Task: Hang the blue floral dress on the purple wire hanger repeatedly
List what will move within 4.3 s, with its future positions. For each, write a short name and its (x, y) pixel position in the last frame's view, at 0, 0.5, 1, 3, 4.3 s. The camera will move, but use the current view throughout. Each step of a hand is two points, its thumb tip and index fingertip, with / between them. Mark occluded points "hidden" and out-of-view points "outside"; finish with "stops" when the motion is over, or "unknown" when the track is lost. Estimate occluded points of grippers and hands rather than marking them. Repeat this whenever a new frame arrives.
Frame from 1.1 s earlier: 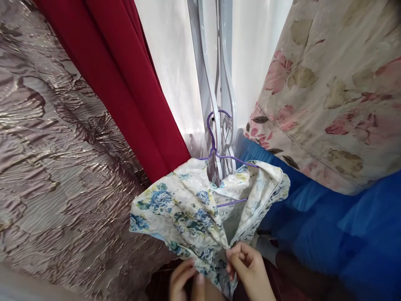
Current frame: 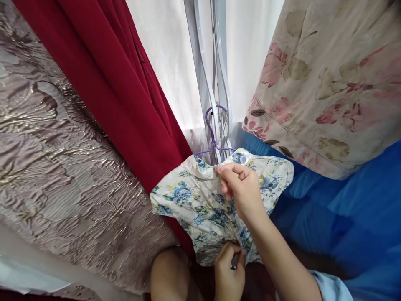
blue floral dress: (216, 209) (223, 214) (204, 216) (249, 229) (246, 220)
purple wire hanger: (214, 147) (214, 147) (214, 147) (214, 147) (187, 154)
left hand: (239, 251)/(243, 257) (215, 178)/(218, 174) (137, 173)/(138, 176) (182, 260)/(181, 267) (159, 187)/(158, 185)
right hand: (220, 169)/(217, 176) (222, 178)/(225, 189) (224, 224)/(231, 234) (268, 165)/(262, 163) unknown

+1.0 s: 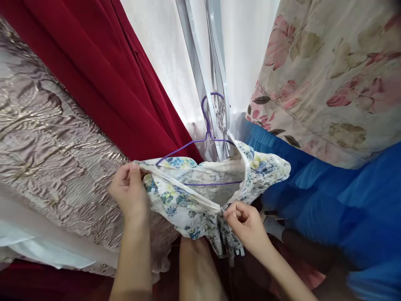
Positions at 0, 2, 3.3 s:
blue floral dress: (204, 205) (247, 218) (245, 210)
purple wire hanger: (209, 142) (209, 142) (186, 146)
left hand: (139, 165)/(141, 169) (184, 244)/(183, 250) (160, 178)/(159, 176)
right hand: (224, 213)/(230, 222) (269, 154)/(262, 153) unknown

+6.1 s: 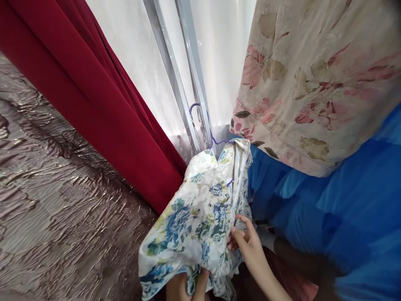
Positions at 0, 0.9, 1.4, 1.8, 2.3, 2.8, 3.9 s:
blue floral dress: (202, 219) (191, 224) (206, 213) (205, 211) (205, 218) (206, 208) (194, 224)
right hand: (231, 225)/(234, 217) (216, 232)/(218, 239) (226, 255)/(230, 264) (226, 247)/(230, 262) (207, 185)/(209, 198) (213, 174)/(211, 182) (223, 232)/(228, 241)

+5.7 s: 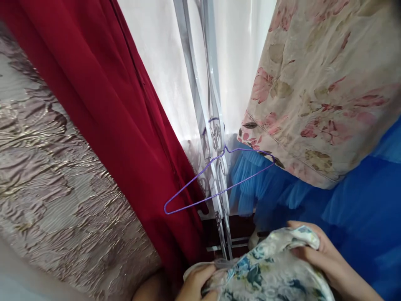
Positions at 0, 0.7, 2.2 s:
blue floral dress: (266, 272) (214, 233) (218, 244)
right hand: (291, 244)/(286, 228) (249, 191)/(255, 196) (247, 207)/(255, 215)

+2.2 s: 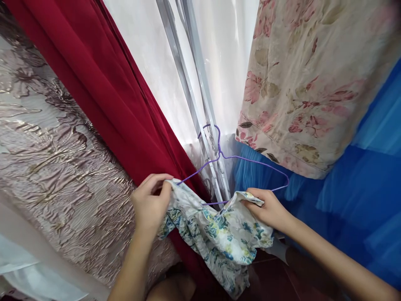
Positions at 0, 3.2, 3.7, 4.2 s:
blue floral dress: (219, 234) hidden (202, 226) (204, 222)

